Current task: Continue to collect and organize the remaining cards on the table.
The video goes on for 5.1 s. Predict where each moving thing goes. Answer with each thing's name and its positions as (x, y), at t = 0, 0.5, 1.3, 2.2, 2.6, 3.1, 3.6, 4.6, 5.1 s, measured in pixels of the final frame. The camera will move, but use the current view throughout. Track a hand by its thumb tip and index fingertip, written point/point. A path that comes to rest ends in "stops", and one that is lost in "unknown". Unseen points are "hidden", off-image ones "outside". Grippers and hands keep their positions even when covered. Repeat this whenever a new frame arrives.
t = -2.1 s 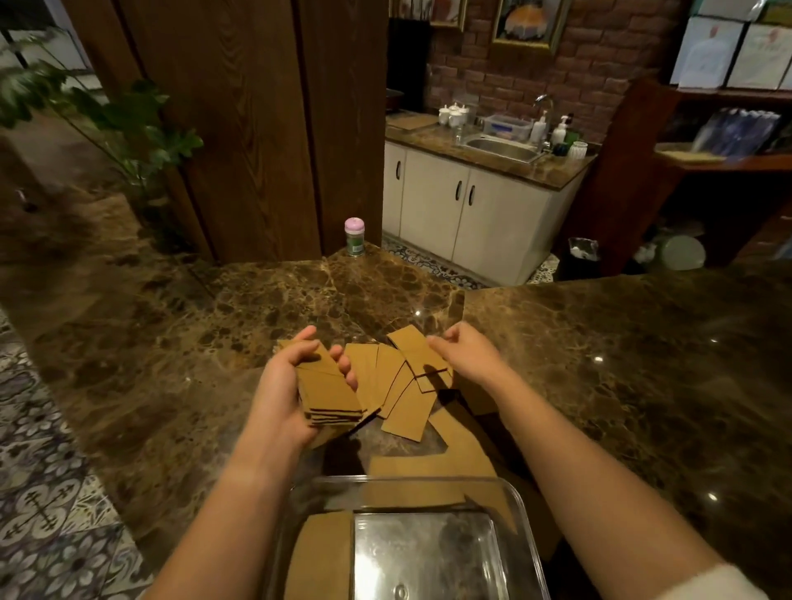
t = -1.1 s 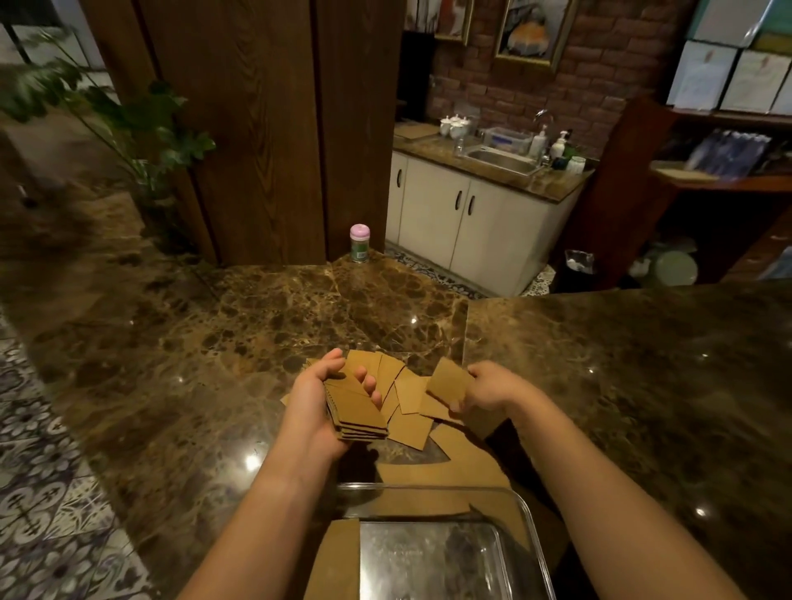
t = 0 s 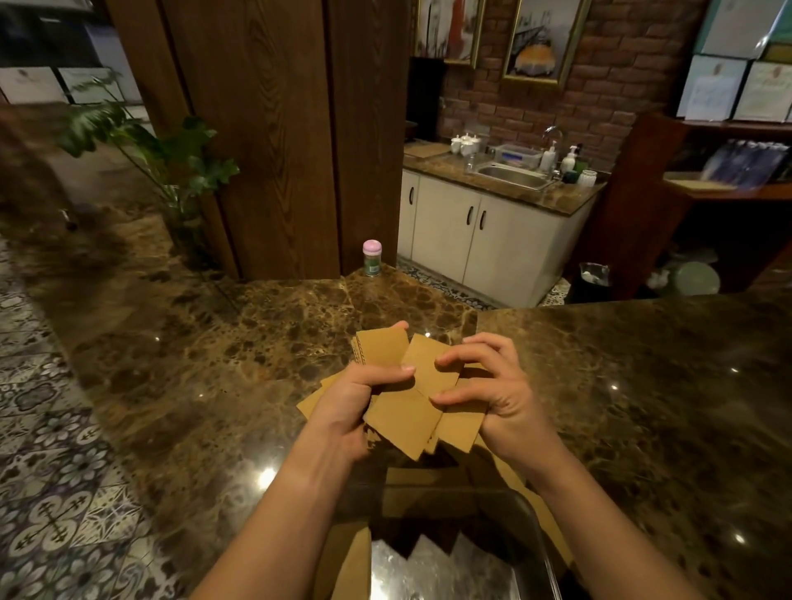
stack of brown cardboard cards: (385, 371) (374, 385) (399, 422) (360, 412) (362, 415) (378, 405) (405, 415) (379, 408) (385, 400)
left hand: (418, 378)/(419, 330) (379, 355)/(381, 322) (406, 351)/(431, 362) (359, 364)/(382, 378) (360, 365)/(383, 380) (382, 355)/(378, 345) (438, 395)/(430, 362) (405, 375)/(412, 363) (368, 336)/(392, 342)
right hand: (440, 410)/(431, 395) (478, 366)/(457, 348) (368, 474)/(380, 358) (439, 449)/(465, 438) (452, 398)/(447, 394) (474, 333)/(460, 331) (463, 344)/(457, 338) (407, 372)/(431, 344) (454, 363)/(452, 342)

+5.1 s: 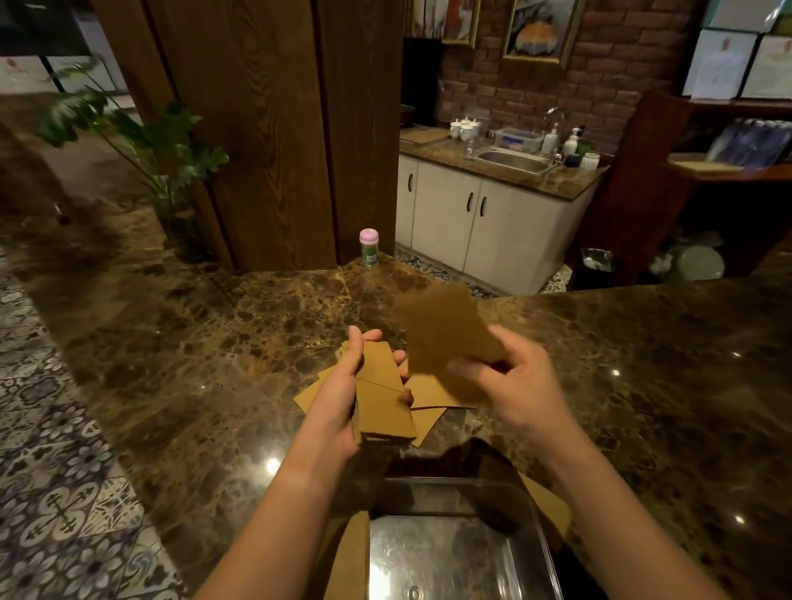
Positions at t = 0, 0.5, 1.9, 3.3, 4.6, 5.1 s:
stack of brown cardboard cards: (381, 393) (383, 383) (402, 435) (396, 386) (326, 393) (364, 392)
left hand: (362, 328)/(387, 333) (403, 362)/(397, 314) (432, 384)/(439, 392) (379, 338)/(392, 326) (316, 360)/(322, 336) (356, 356)/(360, 320)
right hand: (450, 355)/(448, 334) (467, 354)/(446, 341) (452, 358)/(432, 340) (427, 401)/(416, 374) (418, 412)/(434, 379) (450, 354)/(443, 351)

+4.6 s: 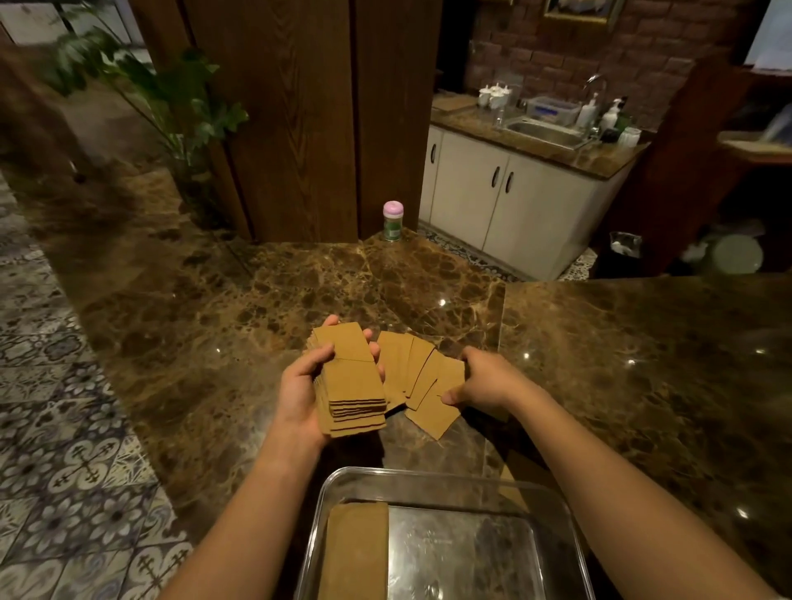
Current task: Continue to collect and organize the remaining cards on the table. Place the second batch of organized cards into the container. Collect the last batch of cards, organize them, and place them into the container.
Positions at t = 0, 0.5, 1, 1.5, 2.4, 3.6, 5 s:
stack of brown cardboard cards: (349, 379) (392, 383) (423, 474) (414, 475) (473, 593) (419, 566) (419, 566)
stack of brown cardboard cards: hidden hidden hidden hidden (360, 385) (360, 385) (408, 331)
left hand: (339, 343)/(345, 316) (385, 343)/(390, 303) (423, 414)/(438, 366) (422, 412)/(436, 367) (430, 506)/(390, 414) (367, 394)/(373, 384) (408, 324)/(420, 311)
right hand: (440, 400)/(458, 366) (486, 346)/(478, 341) (479, 395)/(467, 382) (486, 522)/(477, 508) (445, 554)/(450, 498) (554, 430)/(559, 400) (476, 323)/(471, 316)

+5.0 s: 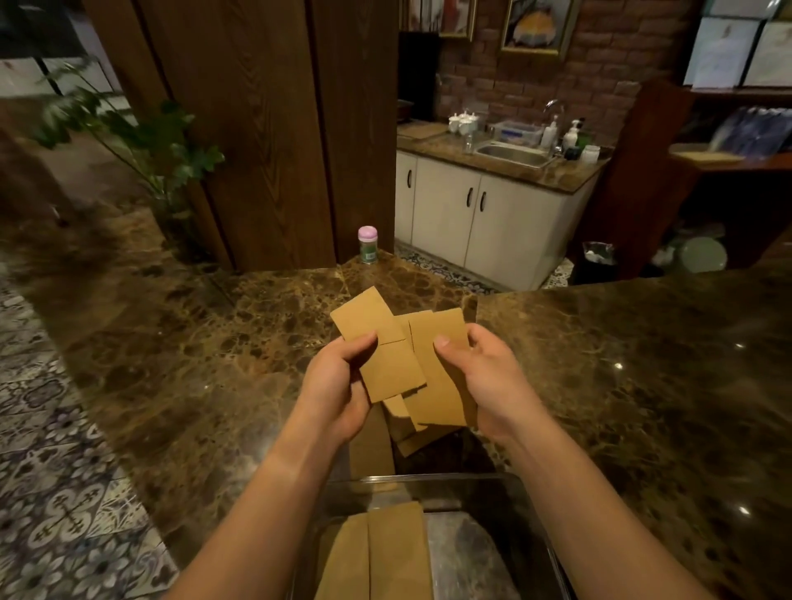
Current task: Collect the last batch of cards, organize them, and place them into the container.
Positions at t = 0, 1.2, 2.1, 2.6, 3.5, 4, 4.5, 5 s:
stack of brown cardboard cards: (377, 344) (384, 375) (379, 390) (364, 388) (296, 393) (293, 411) (353, 393) (373, 377)
left hand: (376, 337)/(387, 325) (355, 324)/(381, 315) (377, 352)/(381, 321) (347, 330)/(371, 324) (293, 356)/(293, 338) (284, 372)/(286, 358) (351, 337)/(371, 339) (357, 314)/(362, 310)
right hand: (438, 332)/(434, 326) (435, 354)/(426, 346) (455, 346)/(439, 337) (432, 440)/(425, 440) (405, 340)/(423, 346) (380, 394)/(378, 383) (441, 334)/(453, 317) (388, 385)/(383, 367)

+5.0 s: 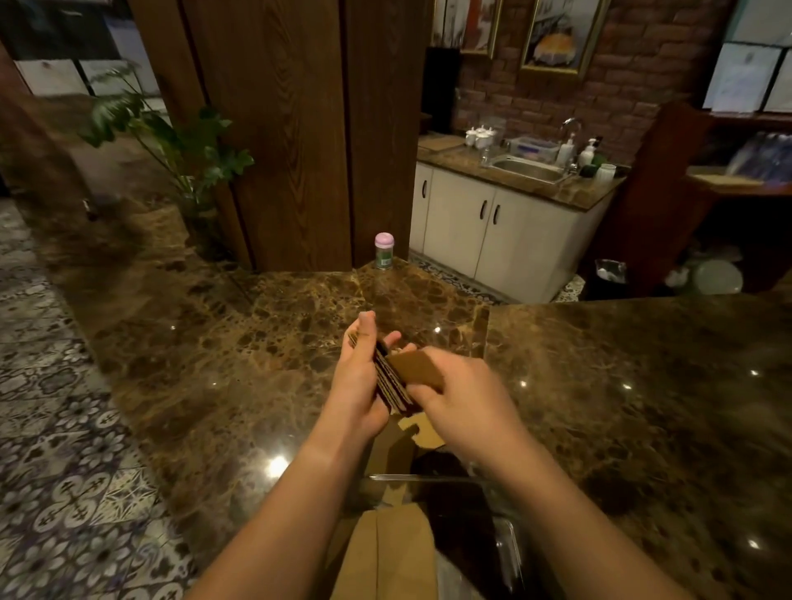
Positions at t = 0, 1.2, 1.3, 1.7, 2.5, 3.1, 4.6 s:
stack of brown cardboard cards: (389, 377) (368, 357) (361, 363) (373, 393) (336, 405) (371, 381) (362, 367)
left hand: (377, 315)/(381, 312) (396, 366)/(381, 310) (385, 357)/(365, 308) (393, 353)/(406, 342) (334, 361)/(336, 364) (398, 356)/(386, 311) (377, 354)/(370, 306)
right hand: (404, 385)/(400, 367) (463, 345)/(446, 337) (472, 339)/(439, 342) (369, 369)/(359, 320) (424, 444)/(437, 429) (431, 363)/(424, 339) (466, 341)/(458, 317)

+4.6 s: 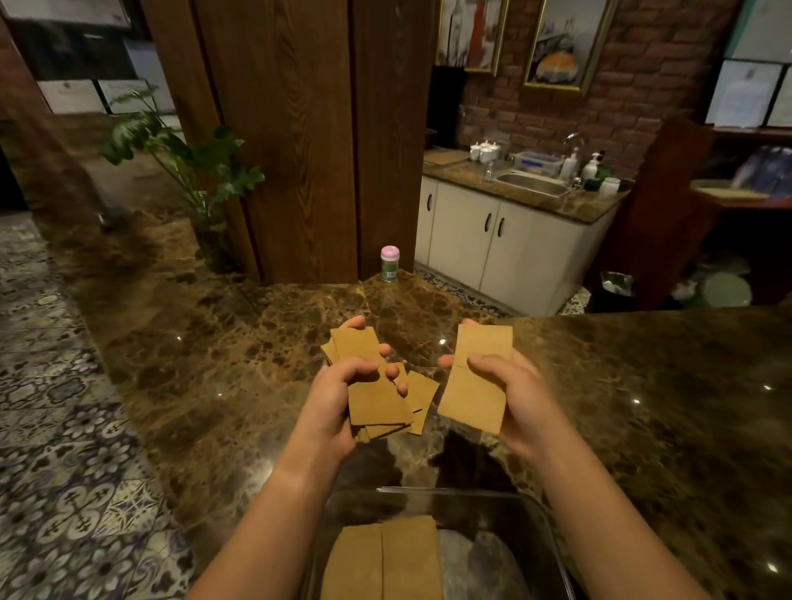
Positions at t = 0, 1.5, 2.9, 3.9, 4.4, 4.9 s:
stack of brown cardboard cards: (369, 379) (340, 407) (420, 440) (390, 423) (439, 450) (438, 478)
small bunch of brown cardboard cards: (418, 396) (400, 398) (495, 497) (513, 435) (451, 441) hidden
left hand: (383, 366)/(377, 318) (342, 371)/(342, 363) (449, 445)/(437, 362) (394, 391)/(369, 343) (388, 388)/(428, 372) (461, 426)/(454, 386)
right hand: (471, 353)/(463, 329) (386, 380)/(436, 395) (475, 507)/(491, 483) (494, 425)/(494, 399) (457, 444)/(470, 385) (421, 588)/(466, 375)

